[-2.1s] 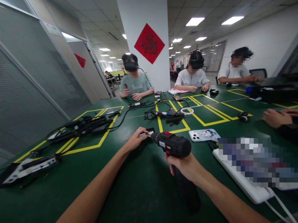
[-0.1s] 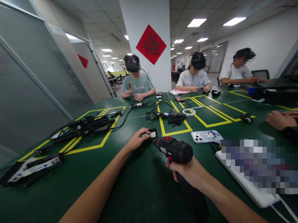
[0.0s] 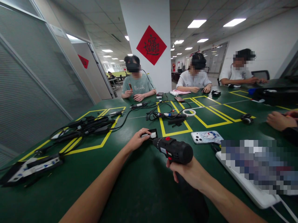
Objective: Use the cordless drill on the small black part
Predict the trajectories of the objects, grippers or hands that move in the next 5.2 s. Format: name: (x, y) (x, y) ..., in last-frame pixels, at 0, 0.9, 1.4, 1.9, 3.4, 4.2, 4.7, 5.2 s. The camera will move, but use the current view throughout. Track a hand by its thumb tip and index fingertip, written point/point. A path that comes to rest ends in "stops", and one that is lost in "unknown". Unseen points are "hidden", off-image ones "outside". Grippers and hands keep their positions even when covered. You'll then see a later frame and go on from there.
black and red cordless drill: (176, 152) (178, 151) (177, 152) (176, 153) (168, 157) (173, 154) stops
right hand: (170, 166)/(168, 165) (171, 165)/(168, 163) (170, 167)/(167, 163) (170, 168)/(169, 166) (166, 176)/(160, 156) (169, 172)/(168, 169) stops

